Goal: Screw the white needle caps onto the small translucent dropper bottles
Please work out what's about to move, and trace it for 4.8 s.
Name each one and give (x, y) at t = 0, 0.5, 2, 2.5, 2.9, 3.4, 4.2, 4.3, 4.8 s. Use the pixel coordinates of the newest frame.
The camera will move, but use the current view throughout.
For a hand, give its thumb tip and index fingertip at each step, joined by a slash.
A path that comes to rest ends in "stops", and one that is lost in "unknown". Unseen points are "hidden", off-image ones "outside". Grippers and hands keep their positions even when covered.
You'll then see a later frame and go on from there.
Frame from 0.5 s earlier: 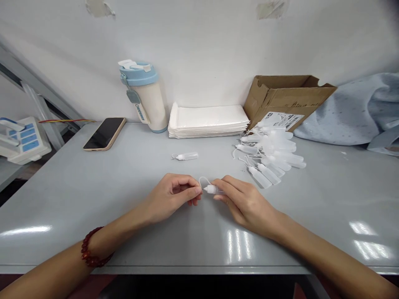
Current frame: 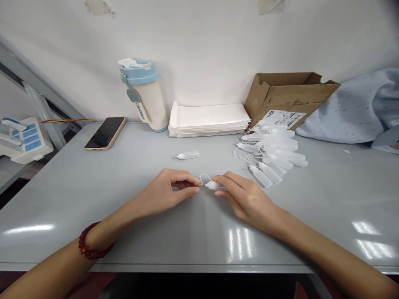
small translucent dropper bottle: (188, 155) (188, 155) (190, 152) (189, 149) stops
small translucent dropper bottle: (216, 186) (192, 160) (192, 160) (189, 156) stops
small translucent dropper bottle: (261, 176) hidden (259, 176) (259, 175) (256, 176) (230, 181) (225, 180) (225, 180) (220, 184)
left hand: (202, 189)/(203, 192) (181, 163)/(178, 172) (186, 165)/(187, 159) (180, 159)/(182, 154) (180, 159)/(180, 153) (193, 169)/(196, 159) (196, 176)/(199, 177) (197, 176)/(200, 178) (201, 179)/(202, 186)
right hand: (219, 191)/(212, 184) (229, 173)/(232, 159) (256, 173)/(267, 181) (257, 175)/(267, 182) (256, 179)/(266, 186) (227, 185)/(229, 182) (224, 184)/(222, 180) (225, 184)/(222, 180) (222, 189)/(219, 184)

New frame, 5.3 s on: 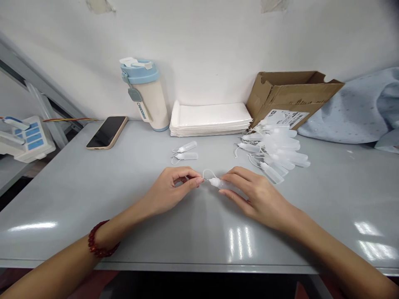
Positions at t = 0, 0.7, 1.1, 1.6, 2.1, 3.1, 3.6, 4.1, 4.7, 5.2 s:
small translucent dropper bottle: (222, 184) (222, 185) (221, 185) (219, 187) (221, 181) (217, 189) (216, 184) (216, 190) (218, 184) (192, 164)
left hand: (202, 179)/(203, 186) (202, 183)/(204, 190) (203, 184)/(205, 191) (201, 189)/(203, 195) (199, 184)/(203, 184) (199, 189)/(202, 197) (198, 188)/(200, 189) (200, 190)/(204, 198) (202, 187)/(205, 185) (180, 167)/(181, 169)
right hand: (224, 190)/(220, 184) (226, 188)/(221, 185) (225, 188)/(221, 185) (224, 189)/(219, 187) (225, 185)/(219, 179) (223, 191)/(214, 189) (221, 188)/(213, 183) (221, 192)/(212, 189) (218, 191)/(216, 182) (230, 171)/(231, 154)

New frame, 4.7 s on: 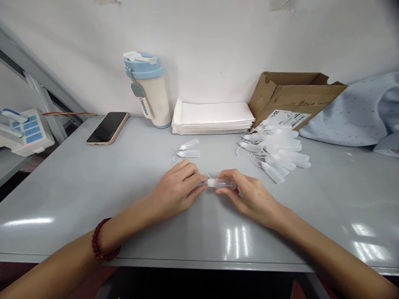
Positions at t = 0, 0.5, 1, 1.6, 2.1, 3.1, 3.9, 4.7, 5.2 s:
small translucent dropper bottle: (221, 183) (194, 162) (193, 159) stops
small translucent dropper bottle: hidden hidden hidden (268, 144) (256, 149) (230, 174) (229, 176) (226, 179) (225, 181)
left hand: (204, 185)/(207, 183) (182, 165)/(183, 167) (180, 162)/(179, 161) (182, 160)/(181, 162) (188, 164)/(190, 163) (202, 180)/(207, 183) (201, 180)/(207, 184) (202, 183)/(207, 187) (203, 187)/(207, 189)
right hand: (219, 189)/(218, 180) (232, 170)/(234, 153) (264, 145)/(263, 138) (267, 147)/(269, 143) (252, 151)/(256, 145) (231, 171)/(230, 179) (230, 172)/(227, 179) (225, 177)/(222, 182) (224, 178)/(221, 184)

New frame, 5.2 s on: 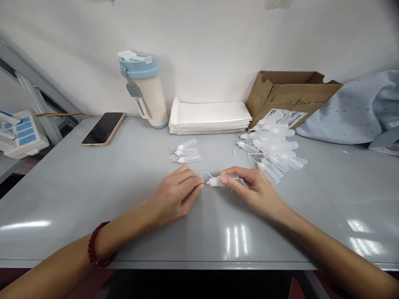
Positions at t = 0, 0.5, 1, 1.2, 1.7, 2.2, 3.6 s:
small translucent dropper bottle: (223, 180) (224, 180) (222, 183) (221, 184) (220, 179) (207, 181) (191, 164)
left hand: (200, 187)/(205, 189) (202, 186)/(205, 189) (201, 187)/(206, 193) (201, 187)/(207, 193) (204, 187)/(208, 169) (201, 184)/(203, 180) (187, 169)/(189, 161)
right hand: (221, 178)/(219, 184) (224, 177)/(221, 183) (219, 180)/(216, 188) (218, 180)/(215, 189) (219, 175)/(221, 189) (212, 183)/(209, 180) (277, 158)/(284, 152)

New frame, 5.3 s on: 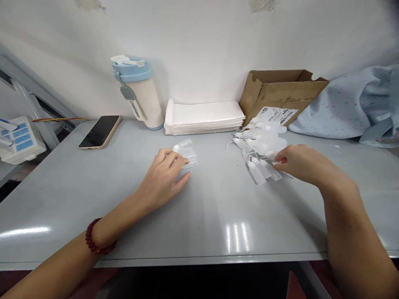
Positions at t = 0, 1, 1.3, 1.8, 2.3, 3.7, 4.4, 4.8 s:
small translucent dropper bottle: (282, 161) (220, 190) (223, 182) (221, 186) (221, 187) (219, 189) (216, 178) (216, 180)
left hand: (187, 172)/(189, 165) (197, 182)/(204, 169) (196, 178)/(201, 176) (203, 184)/(203, 187) (203, 183)/(204, 187) (201, 183)/(203, 188) (195, 177)/(196, 182) (196, 179)/(197, 187)
right hand: (282, 165)/(286, 170) (212, 185)/(203, 188) (216, 177)/(211, 171) (215, 182)/(211, 174) (214, 182)/(211, 175) (213, 183)/(209, 177) (217, 181)/(209, 175) (218, 185)/(210, 178)

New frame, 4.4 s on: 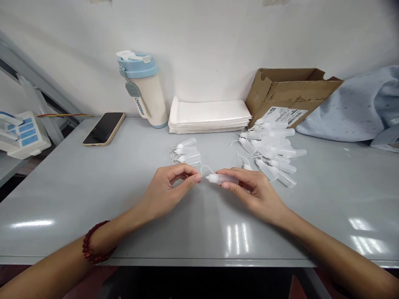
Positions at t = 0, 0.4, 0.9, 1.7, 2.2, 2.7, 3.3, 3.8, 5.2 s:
small translucent dropper bottle: (223, 179) (223, 181) (223, 185) (204, 174) (195, 175) (193, 173) (196, 172) stops
small translucent dropper bottle: (249, 168) (249, 168) (249, 168) (249, 168) (249, 168) (251, 177) (231, 182) (229, 187) (230, 191)
left hand: (201, 177)/(201, 183) (201, 179)/(202, 187) (203, 183)/(206, 190) (188, 174)/(189, 177) (179, 177)/(172, 183) (180, 173)/(168, 182) (194, 178)/(198, 165) (197, 188)/(199, 186) (200, 192)/(204, 193)
right hand: (223, 182)/(214, 176) (224, 186)/(216, 179) (226, 189)/(216, 181) (228, 177)/(226, 175) (245, 163)/(242, 164) (245, 171)/(251, 165) (232, 187)/(230, 182) (228, 191)/(224, 186) (228, 195)/(222, 191)

